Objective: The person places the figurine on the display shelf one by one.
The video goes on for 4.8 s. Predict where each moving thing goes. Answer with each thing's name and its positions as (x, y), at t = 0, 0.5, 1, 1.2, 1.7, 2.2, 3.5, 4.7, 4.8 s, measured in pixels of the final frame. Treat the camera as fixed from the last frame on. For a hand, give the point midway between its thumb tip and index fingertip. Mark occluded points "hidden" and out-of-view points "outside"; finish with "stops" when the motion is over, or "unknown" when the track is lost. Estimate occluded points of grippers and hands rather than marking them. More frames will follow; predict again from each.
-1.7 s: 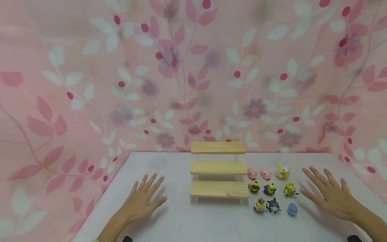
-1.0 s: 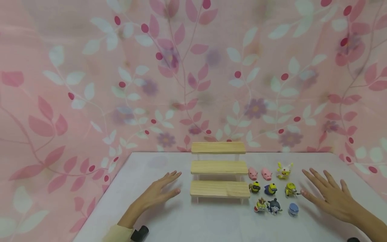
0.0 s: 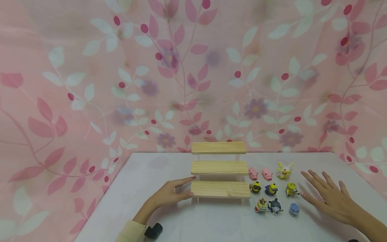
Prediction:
small light blue figurine: (294, 209) (294, 209) (294, 209) (294, 209) (294, 209) (295, 208) (290, 199) (243, 184) (240, 183)
right hand: (302, 183) (302, 184) (304, 199) (302, 204) (294, 211) (292, 212) (287, 204) (241, 187) (238, 186)

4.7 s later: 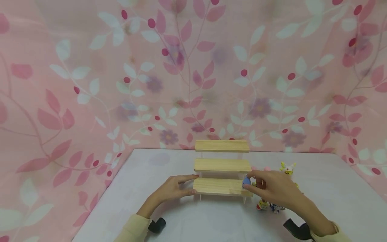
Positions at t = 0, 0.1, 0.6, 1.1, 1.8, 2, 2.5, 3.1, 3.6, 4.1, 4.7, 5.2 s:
small light blue figurine: (246, 182) (243, 181) (225, 179) (212, 179) (204, 181) stops
right hand: (245, 185) (241, 184) (222, 183) (210, 183) (201, 184) (200, 183) (205, 183) (222, 188) (238, 190) (254, 197) (269, 203) (274, 204)

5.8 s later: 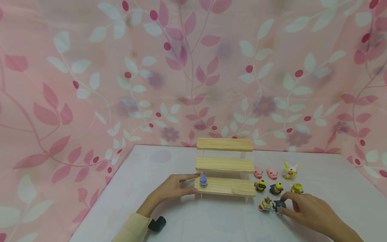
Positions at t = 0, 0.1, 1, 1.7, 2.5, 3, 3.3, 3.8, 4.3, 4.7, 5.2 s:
dark gray and white eared figurine: (279, 205) (279, 205) (281, 198) (269, 189) (244, 183) (232, 181) (227, 182) (224, 183) stops
right hand: (280, 210) (281, 210) (281, 202) (267, 193) (243, 185) (231, 184) (226, 185) (223, 184) (223, 184) (231, 185) (242, 187)

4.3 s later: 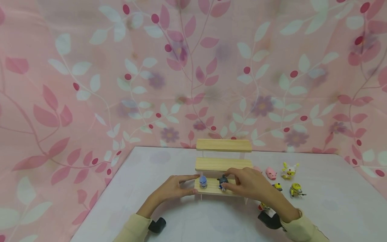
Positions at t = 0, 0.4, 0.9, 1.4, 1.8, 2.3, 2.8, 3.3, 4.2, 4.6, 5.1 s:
yellow figurine with watermelon slice: (263, 207) (263, 207) (263, 207) (263, 207) (263, 207) (263, 207) (265, 204) (266, 203) (264, 189) (257, 185) (249, 183)
right hand: (223, 184) (231, 184) (242, 187) (254, 193) (260, 197) (262, 201) (265, 205) (267, 203) (266, 190) (258, 184) (249, 182)

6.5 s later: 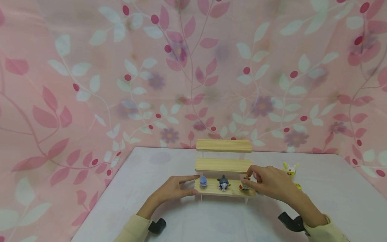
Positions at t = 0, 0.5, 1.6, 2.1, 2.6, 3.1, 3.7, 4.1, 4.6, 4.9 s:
yellow minion figurine in brown outfit: (259, 187) (259, 187) (259, 187) (259, 186) (260, 187) (261, 186) (266, 178) (264, 174) (252, 167) (242, 164)
right hand: (245, 181) (254, 182) (259, 185) (261, 188) (261, 189) (262, 187) (267, 180) (267, 175) (254, 168) (244, 165)

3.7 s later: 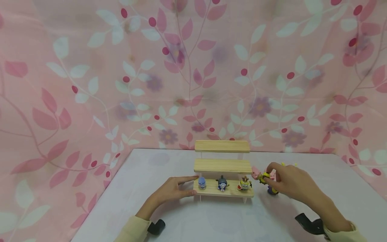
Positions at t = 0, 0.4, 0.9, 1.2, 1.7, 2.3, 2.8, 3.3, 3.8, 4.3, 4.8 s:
yellow minion figurine in brown outfit: (264, 178) (262, 174) (249, 167) (240, 164) (220, 162) (208, 159) (202, 160) stops
right hand: (265, 180) (265, 174) (252, 168) (242, 165) (222, 163) (209, 159) (201, 160) (200, 160) (200, 160) (204, 158) (216, 164)

